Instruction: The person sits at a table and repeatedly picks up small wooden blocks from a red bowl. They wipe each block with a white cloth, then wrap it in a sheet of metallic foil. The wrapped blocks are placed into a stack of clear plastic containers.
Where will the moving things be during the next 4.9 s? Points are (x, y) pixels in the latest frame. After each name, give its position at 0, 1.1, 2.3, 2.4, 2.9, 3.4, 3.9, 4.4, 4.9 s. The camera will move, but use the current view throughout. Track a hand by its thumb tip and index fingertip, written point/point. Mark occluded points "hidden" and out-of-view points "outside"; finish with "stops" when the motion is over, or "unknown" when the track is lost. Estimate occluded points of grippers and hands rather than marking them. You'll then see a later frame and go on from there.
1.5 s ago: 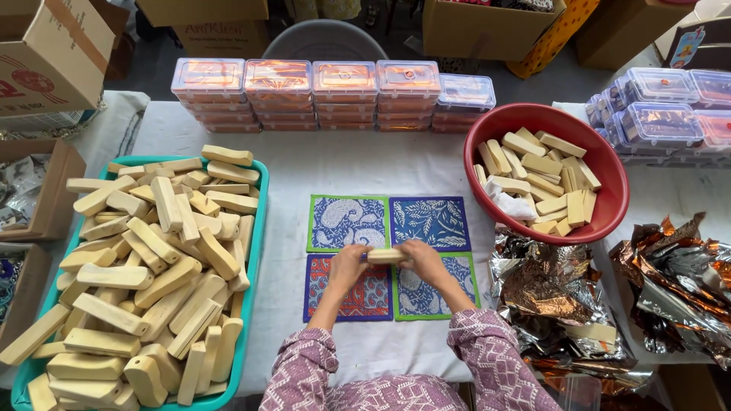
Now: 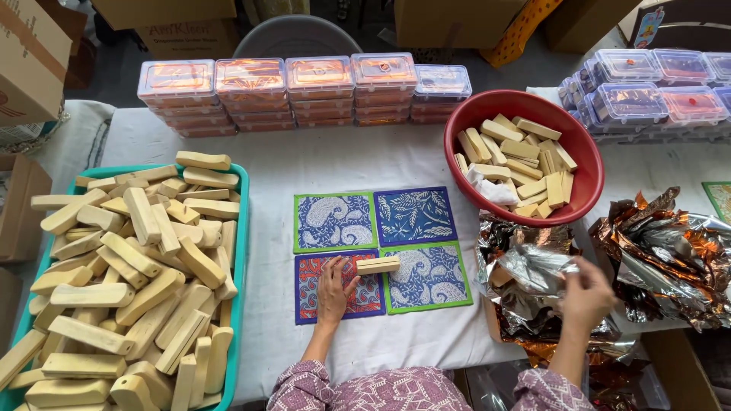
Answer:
small stack of wooden blocks: (378, 265) (378, 265) hidden hidden hidden (435, 236) (385, 267) (386, 270) (379, 270)
silver and copper foil sheet: (539, 269) (581, 257) (372, 277) (359, 270) (354, 271) (369, 256) (373, 244) stops
left hand: (359, 277)/(344, 258) (356, 277)/(343, 260) (338, 254)/(324, 245) (323, 253)/(312, 252) (329, 285)/(325, 275) (361, 284)/(347, 256) (358, 275)/(346, 247) (378, 281)/(376, 258) (370, 279)/(369, 256)
right hand: (573, 274)/(578, 260) (628, 235)/(630, 231) (410, 236)/(402, 223) (390, 260)/(400, 230) (388, 279)/(384, 260) (431, 253)/(443, 231) (399, 279)/(389, 256) (391, 280)/(386, 260) (389, 282)/(381, 261)

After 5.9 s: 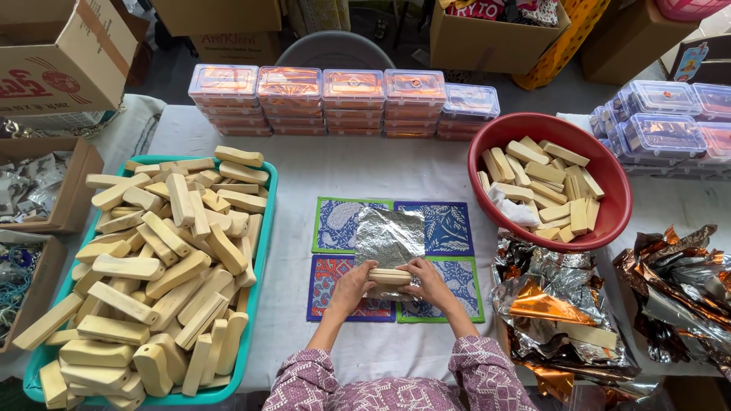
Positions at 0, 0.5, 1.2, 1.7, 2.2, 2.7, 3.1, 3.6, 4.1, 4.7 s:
left hand: (378, 283)/(376, 263) (389, 302)/(385, 285) (389, 284)/(385, 274) (388, 276)/(387, 264) (383, 271)/(383, 264) (387, 282)/(390, 260) (386, 280)/(387, 260) (385, 281)/(387, 257) (384, 277)/(382, 259) (386, 275)/(383, 260)
right hand: (399, 291)/(396, 269) (401, 289)/(396, 269) (399, 280)/(396, 266) (399, 275)/(398, 264) (399, 265)/(396, 260) (402, 264)/(401, 260) (393, 286)/(392, 260) (394, 279)/(391, 259) stops

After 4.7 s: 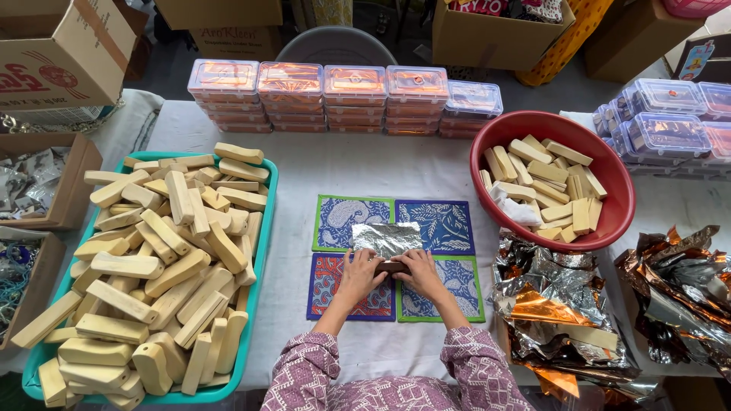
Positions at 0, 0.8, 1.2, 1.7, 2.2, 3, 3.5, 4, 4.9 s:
silver and copper foil sheet: (387, 244) (389, 248) (387, 250) (386, 251) (386, 249) (388, 251) (389, 255) (397, 252) (401, 261)
left hand: (386, 274)/(383, 259) (383, 275)/(379, 257) (385, 274)/(378, 256) (385, 280)/(380, 252) (382, 271)/(378, 253) (382, 265)/(371, 246) (384, 261)/(373, 242) (387, 270)/(380, 254) (401, 274)/(398, 260)
right hand: (394, 276)/(392, 258) (392, 275)/(398, 260) (393, 272)/(396, 259) (393, 268)/(397, 257) (392, 269)/(400, 252) (394, 256)/(404, 245) (395, 251)/(396, 234) (405, 244)/(428, 229) (411, 262)/(401, 259)

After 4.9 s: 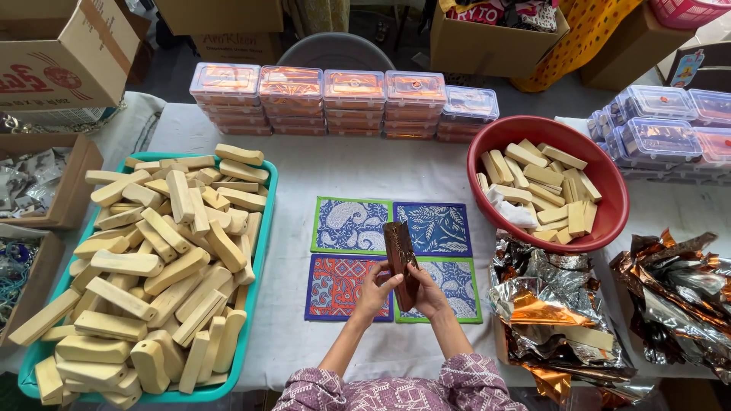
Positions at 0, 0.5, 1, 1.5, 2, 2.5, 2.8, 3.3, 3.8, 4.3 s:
silver and copper foil sheet: (401, 264) (397, 268) (379, 283) (387, 281) (390, 284) (394, 286) (391, 288) (390, 288) (382, 286) (393, 287)
left hand: (400, 276)/(398, 263) (400, 284)/(392, 265) (366, 271)/(365, 267) (386, 293)/(386, 279) (383, 297)/(387, 275) (382, 294)/(387, 279) (383, 295)/(385, 276) (385, 301)/(384, 275) (331, 279)/(324, 272) (384, 299)/(387, 279)
right hand: (411, 265)/(401, 261) (408, 268)/(405, 266) (390, 287)/(391, 282) (389, 285)/(387, 277) (391, 277)/(390, 270) (397, 270)/(397, 260) (390, 299)/(392, 275) (391, 301)/(391, 273) (393, 300)/(395, 275) (392, 300)/(396, 267)

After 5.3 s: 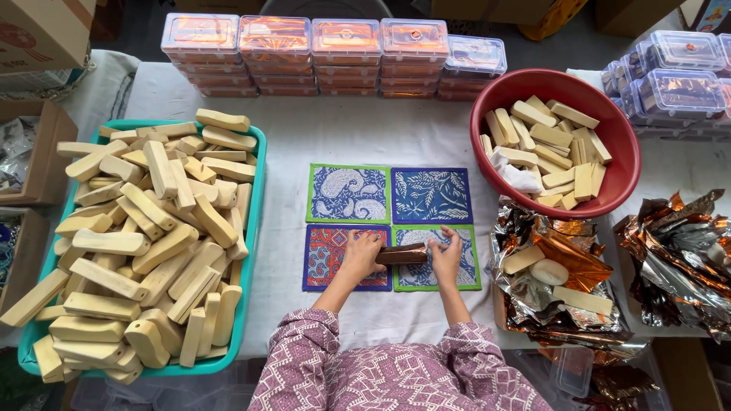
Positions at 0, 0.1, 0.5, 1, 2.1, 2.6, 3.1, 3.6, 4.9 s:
silver and copper foil sheet: (399, 255) (397, 255) (388, 256) (383, 249) (378, 88) (375, 95) (374, 81) (375, 80) (381, 93)
left hand: (384, 271)/(381, 247) (383, 271)/(381, 247) (381, 271)/(380, 247) (383, 270)/(381, 236) (368, 214)/(351, 199) (369, 216)/(352, 200) (368, 215)/(352, 199) (366, 215)/(352, 199) (378, 215)/(375, 204)
right hand: (430, 237)/(444, 226) (426, 233)/(436, 222) (392, 271)/(389, 241) (389, 267)/(385, 234) (390, 115)/(387, 95) (389, 124)/(384, 99) (386, 108)/(382, 90) (386, 110)/(379, 88) (393, 223)/(403, 203)

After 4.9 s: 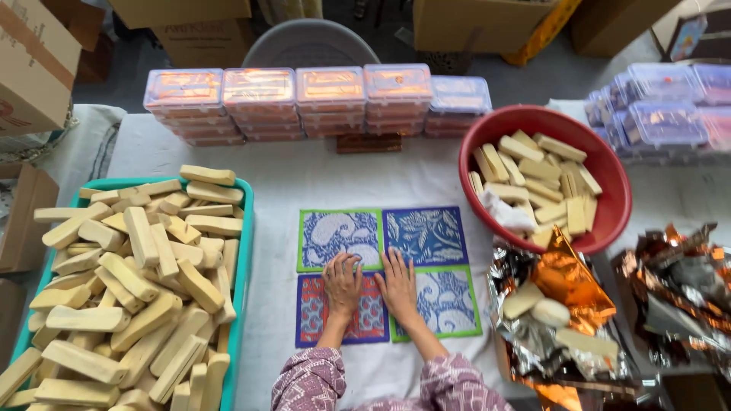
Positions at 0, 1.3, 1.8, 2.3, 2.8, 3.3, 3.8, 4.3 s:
white cloth: (507, 213) (489, 192) (363, 292) (396, 294) (391, 295) (369, 296) (360, 295) (372, 306)
left hand: (360, 268)/(356, 257) (373, 314)/(364, 295) (355, 290)/(354, 281) (403, 348)/(398, 321) (381, 318)/(375, 311) (345, 306)/(349, 296) (320, 294)/(307, 286) (359, 306)/(338, 280)
right hand: (377, 275)/(386, 252) (483, 197)/(497, 194) (377, 302)/(377, 287) (408, 281)/(379, 278) (409, 285)/(389, 280) (385, 299)/(385, 285) (395, 293)/(396, 279) (380, 298)/(375, 292)

